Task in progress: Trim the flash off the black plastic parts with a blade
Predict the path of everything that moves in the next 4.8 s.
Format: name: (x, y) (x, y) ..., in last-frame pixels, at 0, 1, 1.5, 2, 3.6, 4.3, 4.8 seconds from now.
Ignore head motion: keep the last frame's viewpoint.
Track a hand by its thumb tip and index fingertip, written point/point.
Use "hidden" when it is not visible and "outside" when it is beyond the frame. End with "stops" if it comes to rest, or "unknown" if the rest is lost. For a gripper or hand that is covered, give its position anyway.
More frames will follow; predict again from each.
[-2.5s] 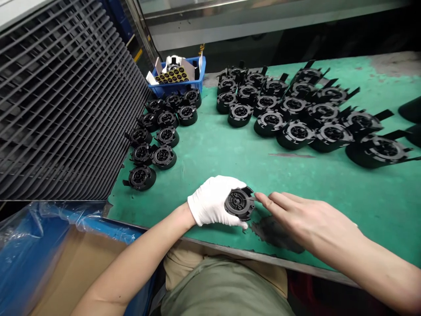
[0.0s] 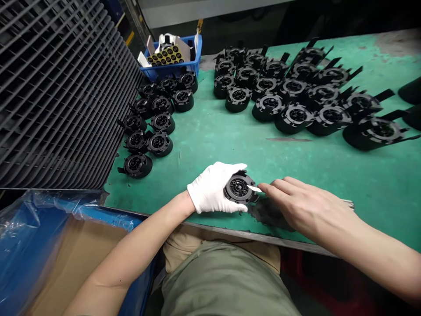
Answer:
black round plastic part: (240, 188) (240, 184) (242, 186) (242, 187) (242, 187) (242, 168) (236, 176)
slim metal trimming blade: (257, 190) (264, 177) (259, 182) (266, 190) (263, 190) (300, 173) (280, 166)
left hand: (253, 217)/(248, 169) (242, 207)/(252, 164) (245, 208)/(252, 166) (247, 210)/(249, 165) (247, 214)/(249, 168) (250, 202)/(243, 147) (245, 199)/(236, 155)
right hand: (283, 194)/(262, 194) (279, 183)/(262, 177) (277, 174)/(259, 181) (276, 194)/(262, 187) (272, 197)/(263, 192) (297, 185)/(290, 175) (281, 173)/(268, 164)

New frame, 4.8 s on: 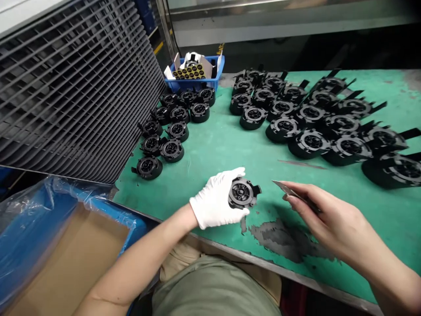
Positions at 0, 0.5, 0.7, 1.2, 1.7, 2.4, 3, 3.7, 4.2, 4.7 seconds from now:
black round plastic part: (242, 193) (238, 193) (238, 194) (238, 194) (240, 190) (253, 200) (255, 201) (244, 199) (253, 202) (253, 198)
slim metal trimming blade: (289, 191) (260, 188) (254, 188) (252, 188) (263, 193) (282, 200) (283, 210) (278, 205) (275, 206) (283, 207)
left hand: (249, 218)/(245, 172) (252, 222)/(246, 171) (253, 220)/(246, 172) (253, 220)/(247, 173) (248, 219)/(246, 169) (243, 216)/(264, 204) (248, 209)/(253, 178) (230, 202)/(245, 180) (248, 186)/(239, 166) (252, 190)/(242, 181)
right hand: (290, 198)/(278, 187) (269, 190)/(258, 186) (273, 187)/(258, 191) (269, 182)/(250, 189) unknown

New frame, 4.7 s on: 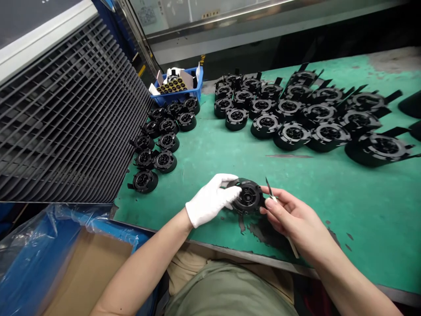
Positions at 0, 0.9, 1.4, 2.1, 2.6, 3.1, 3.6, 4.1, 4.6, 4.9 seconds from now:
black round plastic part: (246, 196) (234, 195) (225, 200) (230, 207) (228, 203) (232, 209) stops
slim metal trimming blade: (274, 200) (268, 197) (265, 203) (252, 206) (252, 209) (246, 199) (250, 203) (251, 206) stops
left hand: (243, 188)/(235, 181) (236, 204)/(237, 181) (237, 189)/(233, 186) (240, 225)/(237, 181) (239, 220)/(237, 177) (241, 223)/(243, 185) (241, 220)/(241, 184) (243, 217)/(244, 189) (243, 219)/(244, 188) (241, 216)/(242, 186)
right hand: (263, 196)/(252, 190) (262, 197)/(252, 196) (268, 209)/(261, 208) (267, 211)/(248, 211) (269, 215)/(246, 209) (251, 205)/(253, 210) (258, 207)/(266, 216) (259, 210)/(270, 216) unknown

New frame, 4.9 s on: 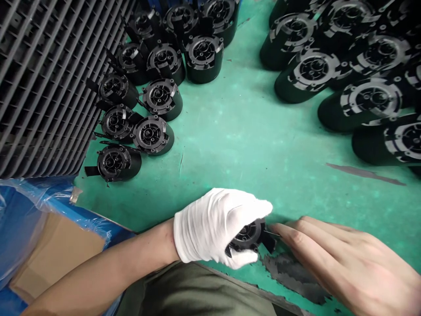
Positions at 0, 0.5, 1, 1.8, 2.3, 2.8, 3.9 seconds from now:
black round plastic part: (247, 233) (245, 230) (226, 241) (232, 210) (234, 213) (234, 214) (235, 221)
slim metal trimming blade: (274, 234) (280, 212) (271, 272) (270, 227) (253, 214) hidden (252, 221)
left hand: (258, 249)/(272, 206) (257, 254)/(269, 197) (228, 276)/(219, 265) (212, 216)/(233, 190) (216, 219)/(234, 191) (218, 222)/(235, 193) (220, 231)/(239, 196)
right hand: (302, 248)/(267, 233) (295, 226)/(277, 225) (257, 276)/(248, 248) (278, 239)/(266, 225) (279, 230)/(263, 221) unknown

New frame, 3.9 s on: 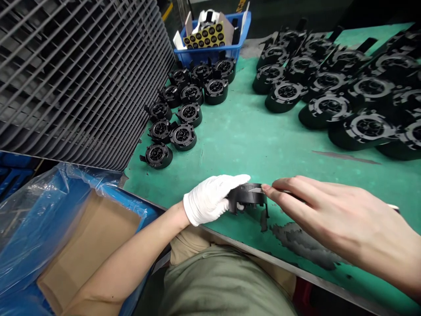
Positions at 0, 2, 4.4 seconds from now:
black round plastic part: (247, 196) (184, 187) (218, 116)
slim metal trimming blade: (259, 190) (242, 170) (278, 204)
left hand: (235, 205)/(248, 176) (174, 172)/(179, 172) (250, 198)/(246, 151)
right hand: (298, 198)/(268, 198) (244, 174)/(241, 167) (284, 216)/(287, 214)

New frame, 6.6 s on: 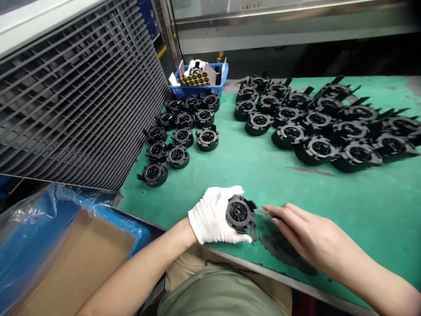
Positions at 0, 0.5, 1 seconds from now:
slim metal trimming blade: (269, 213) (254, 214) (257, 215)
right hand: (275, 221)/(261, 211) (272, 223)/(255, 213) (284, 228)/(262, 215)

